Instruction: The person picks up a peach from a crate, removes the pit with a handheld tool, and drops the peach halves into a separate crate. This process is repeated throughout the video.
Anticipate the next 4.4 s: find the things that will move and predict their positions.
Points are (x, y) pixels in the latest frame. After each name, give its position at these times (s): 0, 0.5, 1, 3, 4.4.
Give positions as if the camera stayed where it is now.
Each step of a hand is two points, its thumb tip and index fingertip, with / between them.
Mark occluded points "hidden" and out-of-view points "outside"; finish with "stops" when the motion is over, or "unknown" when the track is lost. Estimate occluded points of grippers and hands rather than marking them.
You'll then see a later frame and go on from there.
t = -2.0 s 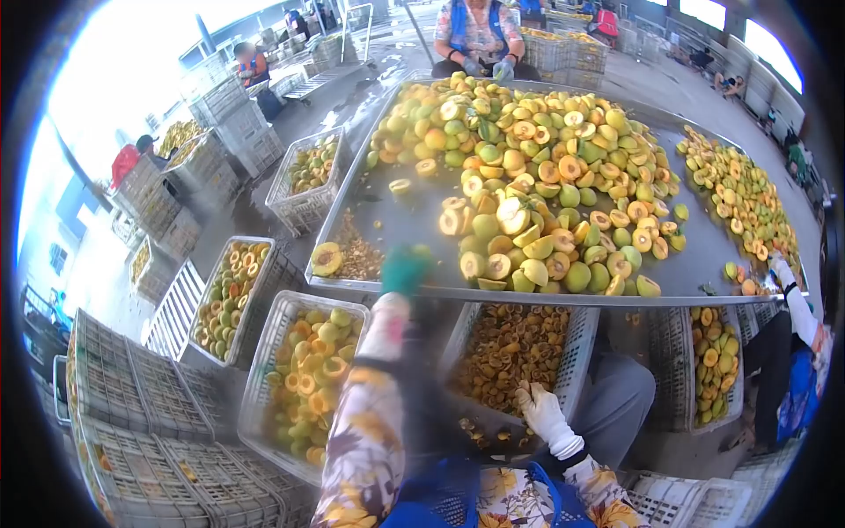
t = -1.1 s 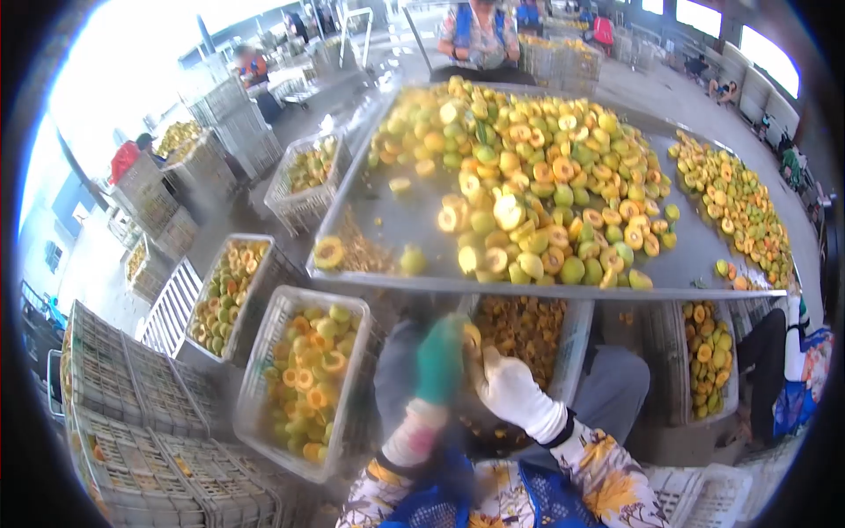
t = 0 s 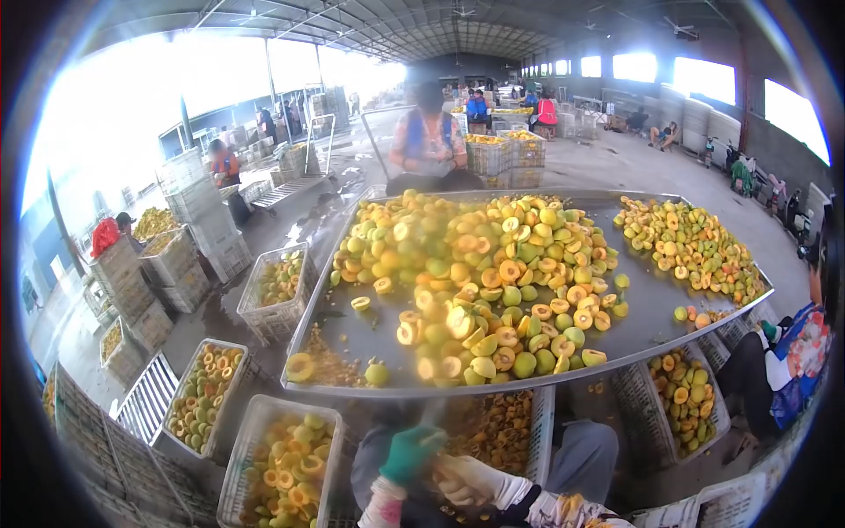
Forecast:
pitting tool with wooden handle: (442, 465) (429, 474) (483, 455) (453, 462) (451, 439)
green-skinned peach half: (376, 374) (376, 374) (379, 366) (338, 435) hidden
peach half: (407, 334) (407, 334) (407, 334) (407, 334) (435, 428)
left hand: (435, 432)/(439, 434) (315, 429)/(325, 421) (385, 375)/(374, 360) (340, 423)/(340, 422) (433, 421)/(430, 407)
right hand: (437, 454)/(439, 478) (435, 470)/(425, 486) (476, 457)/(487, 459) (460, 464)/(463, 470) (447, 447)/(454, 448)

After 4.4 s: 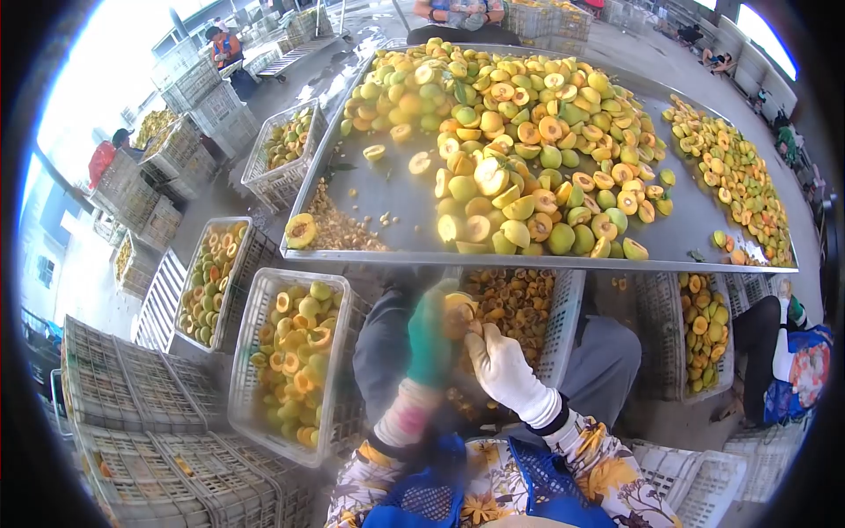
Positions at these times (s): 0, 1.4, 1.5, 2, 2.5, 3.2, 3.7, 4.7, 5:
pitting tool with wooden handle: (474, 327) (468, 344) (483, 341) hidden hidden hidden (513, 303) (477, 360) (471, 365)
peach half: (457, 314) (376, 305) (317, 316) hidden hidden hidden hidden hidden hidden
peach half: (375, 153) (375, 153) (375, 153) (375, 153) (439, 159) (462, 226) (486, 308) (466, 344) (461, 344)
left hand: (454, 302)/(451, 283) (349, 293)/(374, 289) (298, 294)/(312, 295) (386, 124)/(370, 126) (443, 166)/(434, 161) (446, 222)/(442, 214) (478, 306)/(479, 290) (456, 333)/(460, 325) (449, 328)/(460, 321)
right hand: (468, 339)/(477, 340) (486, 338)/(474, 364) (482, 349)/(489, 341) (486, 322)/(498, 322) (478, 326)/(484, 326) (491, 371)/(492, 347) (507, 319)/(508, 298) (471, 371)/(485, 369) (467, 369)/(475, 375)

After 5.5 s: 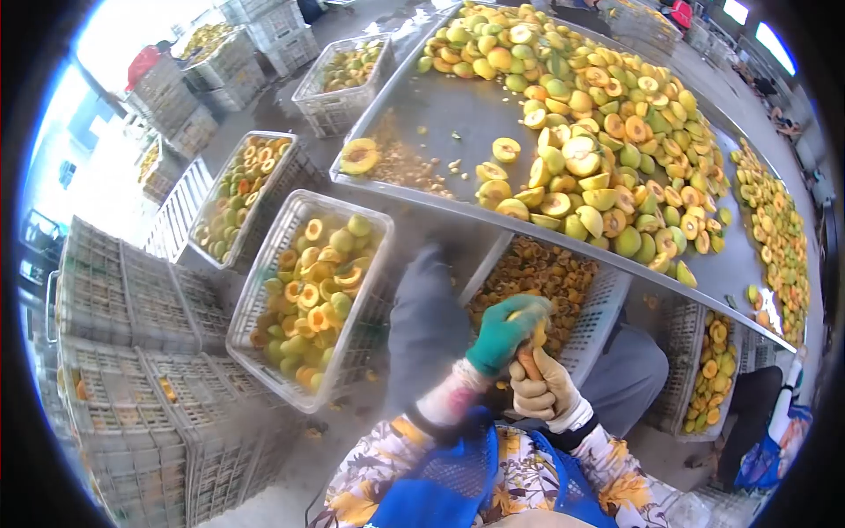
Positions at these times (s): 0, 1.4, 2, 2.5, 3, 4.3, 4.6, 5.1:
pitting tool with wooden handle: (528, 360) (530, 311) (514, 325) (505, 334) (544, 336) (535, 315) (530, 323) (534, 328)
peach half: (491, 172) (520, 277) (517, 302) (501, 301) hidden hidden hidden hidden
peach half: (494, 194) (494, 194) (494, 194) (494, 194) (494, 194) (532, 285) (521, 298) hidden
left hand: (539, 310)/(548, 307) (500, 257)/(517, 250) (512, 291)/(515, 282) (487, 274)/(496, 280) (464, 203)/(463, 191) (528, 271)/(532, 261) (524, 278)/(528, 274) (362, 245)/(361, 247)
right hand: (539, 344)/(520, 374) (527, 322)/(533, 321) (509, 332)/(516, 341) (514, 318)/(498, 349) (541, 335)/(548, 341) (530, 323)/(537, 327) (525, 319)/(515, 350) (527, 334)/(539, 331)

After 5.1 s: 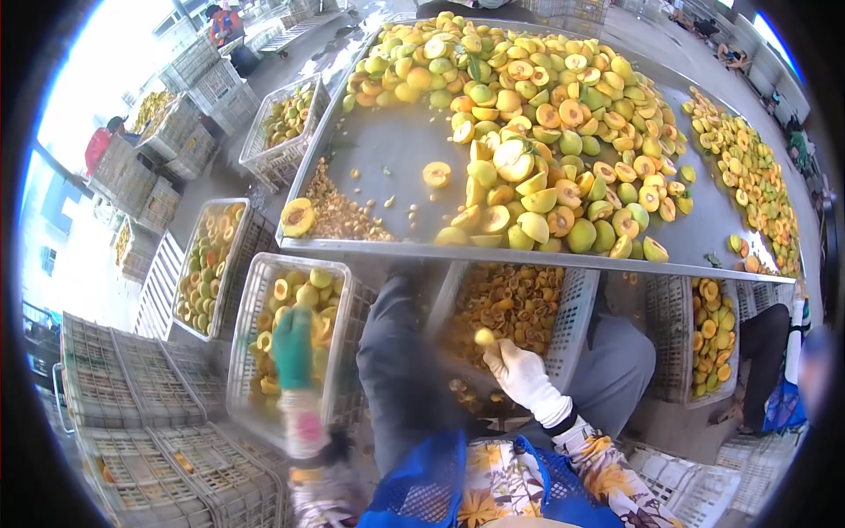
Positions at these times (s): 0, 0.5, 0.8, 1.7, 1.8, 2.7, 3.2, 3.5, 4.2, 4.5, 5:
pitting tool with wooden handle: (492, 350) (529, 336) (526, 336) (479, 359) (477, 359) (458, 365) (456, 376) (462, 380) (504, 350) (505, 346) (538, 299)
peach half: (437, 174) (439, 172) (440, 185) (474, 339) (468, 339) (449, 342) (446, 347) (449, 341) hidden hidden hidden
left hand: (308, 309)/(309, 310) (438, 170)/(426, 147) (446, 190)/(436, 177) (452, 323)/(462, 309) (449, 320)/(463, 309) (431, 329)/(438, 318) (431, 328)/(442, 322) (417, 328)/(435, 319) (506, 172)/(499, 155) (526, 174)/(523, 144) (468, 264)/(497, 261)
right hand: (486, 358)/(500, 351) (523, 338)/(533, 342) (522, 340)/(528, 345) (476, 366)/(483, 369) (472, 367)/(479, 369) (456, 368)/(461, 375) (447, 368)/(446, 391) (471, 366)/(461, 394) (499, 354)/(506, 354) (502, 350)/(509, 348) (531, 318)/(526, 309)

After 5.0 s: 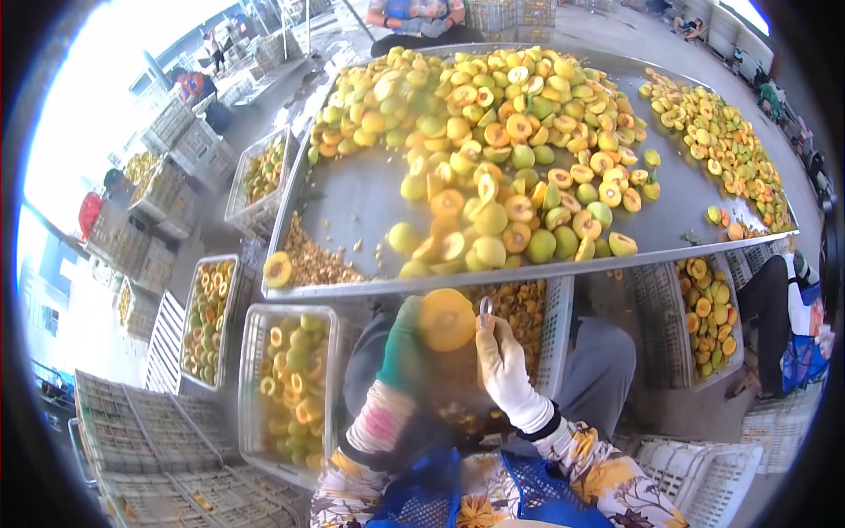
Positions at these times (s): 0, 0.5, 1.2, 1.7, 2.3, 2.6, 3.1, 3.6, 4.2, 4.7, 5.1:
pitting tool with wooden handle: (485, 317) (459, 387) (441, 394) (446, 407) (493, 374) (486, 369) (466, 350) (433, 375) (438, 386) stops
large peach half: (446, 319) (425, 381) (435, 368) (439, 372) hidden hidden hidden hidden hidden hidden hidden
green-skinned peach half: (405, 238) (405, 238) (405, 238) (405, 238) (405, 238) (399, 264) (386, 324) (427, 352) (430, 360) (432, 359) (434, 367)
left hand: (408, 296)/(439, 288) (396, 366)/(415, 348) (420, 356)/(424, 340) (427, 360)/(429, 344) (298, 352)/(286, 334) (415, 242)/(418, 221) (344, 298)/(380, 294) (409, 354)/(410, 338) (395, 340)/(416, 341) (404, 346)/(417, 342) (402, 350)/(422, 353)
right hand: (479, 335)/(476, 328) (460, 395)/(474, 392) (433, 390)/(444, 410) (447, 387)/(441, 416) (485, 379)/(498, 378) (481, 373)/(491, 374) (465, 370)/(472, 369) (429, 386)/(447, 388) (432, 396)/(451, 393) (438, 389)/(454, 390) (439, 395)/(452, 393)

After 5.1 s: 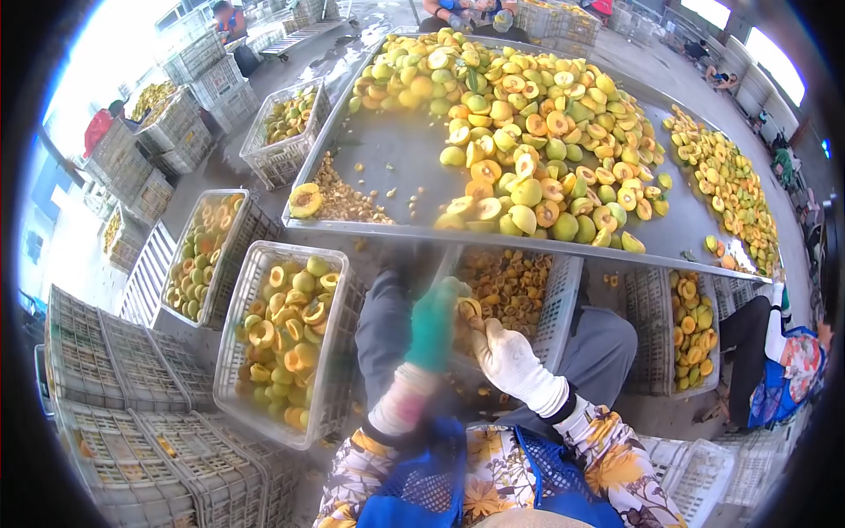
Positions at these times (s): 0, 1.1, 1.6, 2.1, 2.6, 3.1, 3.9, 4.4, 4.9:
pitting tool with wooden handle: (477, 326) (483, 346) (500, 337) (519, 315) (486, 303) (485, 317) (482, 330) (489, 320) (510, 326)
green-skinned peach half: (467, 312) (483, 321) hidden hidden hidden hidden hidden hidden hidden
peach half: (449, 223) (449, 223) (449, 223) (404, 212) (466, 288) (474, 293) (476, 311) (387, 290) hidden
left hand: (452, 282)/(468, 290) (472, 293)/(478, 300) (427, 231)/(416, 214) (392, 195)/(415, 198) (443, 260)/(467, 263) (472, 270)/(472, 280) (472, 285)/(481, 291) (364, 271)/(379, 273) (450, 210)/(439, 199)
right hand: (475, 336)/(487, 336) (491, 329)/(477, 360) (497, 338)/(507, 341) (516, 317)/(520, 326) (482, 312)/(497, 316) (477, 321)/(479, 319) (481, 321)/(483, 351) (488, 324)/(485, 329) (509, 320)/(517, 335)

